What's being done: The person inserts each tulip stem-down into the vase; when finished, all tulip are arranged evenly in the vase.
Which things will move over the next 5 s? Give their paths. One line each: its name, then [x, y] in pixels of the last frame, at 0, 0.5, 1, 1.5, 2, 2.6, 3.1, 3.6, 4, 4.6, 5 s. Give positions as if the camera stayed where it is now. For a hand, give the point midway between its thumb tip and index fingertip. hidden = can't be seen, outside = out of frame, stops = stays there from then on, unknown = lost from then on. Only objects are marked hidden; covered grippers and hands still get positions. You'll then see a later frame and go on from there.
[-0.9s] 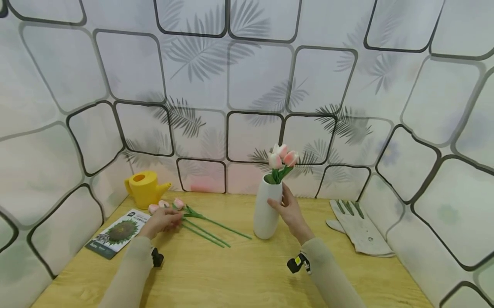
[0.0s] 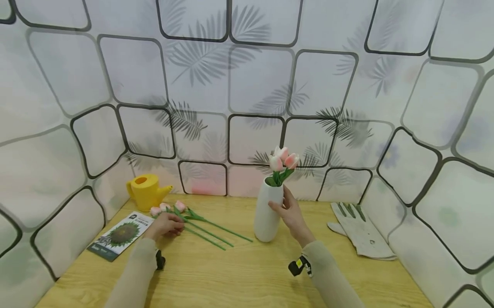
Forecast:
white-pink tulip: [186, 228] [187, 218] [191, 211] [194, 199] [199, 186] [206, 173] [206, 164] [203, 155] [213, 143] [235, 137] [248, 144]
left hand: [184, 224] [185, 216] [192, 204] [193, 194] [198, 184] [208, 169] [207, 160] [204, 150] [216, 142] [239, 137] [253, 145]

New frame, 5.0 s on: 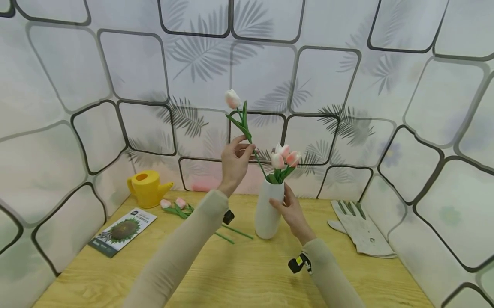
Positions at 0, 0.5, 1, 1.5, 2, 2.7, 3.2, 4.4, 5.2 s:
white-pink tulip: [249, 140] [262, 155] [269, 167] [271, 172] stops
left hand: [254, 141] [265, 157] [270, 169] [271, 171] [271, 172] [261, 173] [241, 184] [193, 208] [190, 212]

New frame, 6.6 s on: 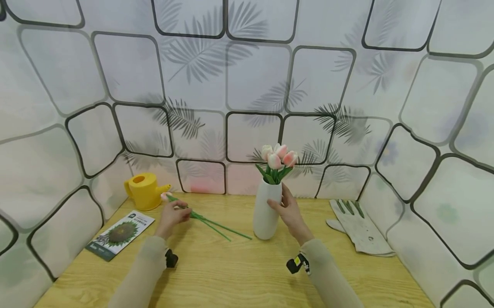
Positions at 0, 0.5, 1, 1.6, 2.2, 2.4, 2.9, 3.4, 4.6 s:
pale pink tulip: [194, 215] [198, 210] [200, 198] [205, 188] [206, 174] [205, 169] [203, 158] [208, 151] [240, 140]
left hand: [190, 207] [192, 202] [195, 191] [203, 179] [202, 166] [201, 161] [199, 151] [203, 144] [245, 140]

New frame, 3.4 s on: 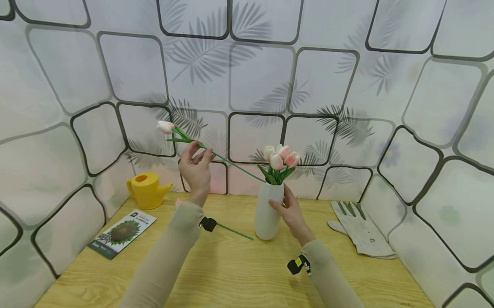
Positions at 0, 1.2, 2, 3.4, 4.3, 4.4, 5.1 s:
pale pink tulip: [211, 151] [244, 141] [262, 148] [274, 170] stops
left hand: [206, 144] [247, 141] [265, 151] [273, 173] stops

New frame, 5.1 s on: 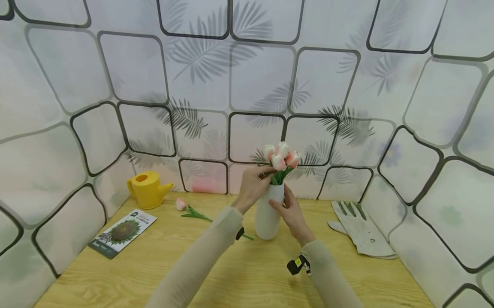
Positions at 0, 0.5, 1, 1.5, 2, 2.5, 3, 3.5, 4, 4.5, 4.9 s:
pink tulip: [212, 222] [212, 222] [212, 222] [212, 222] [212, 222] [212, 222] [212, 222] [213, 222] [212, 221] [210, 210] [202, 202]
left hand: [276, 171] [270, 170] [256, 173] [234, 182] [218, 193] [210, 204] [207, 213] [207, 213] [205, 213] [205, 203] [200, 194]

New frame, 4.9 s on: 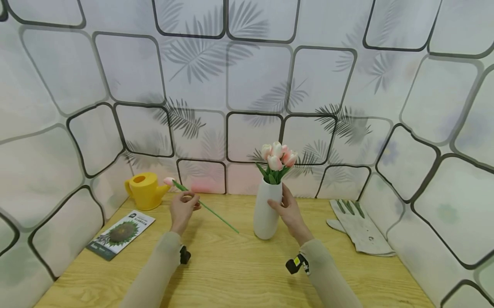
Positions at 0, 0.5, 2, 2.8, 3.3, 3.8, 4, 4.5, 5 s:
pink tulip: [200, 202] [198, 192] [205, 156] [220, 141] [236, 136] [247, 137] [250, 144] [257, 156] [262, 167]
left hand: [198, 194] [196, 183] [204, 148] [225, 136] [241, 133] [250, 137] [254, 144] [258, 158] [263, 167]

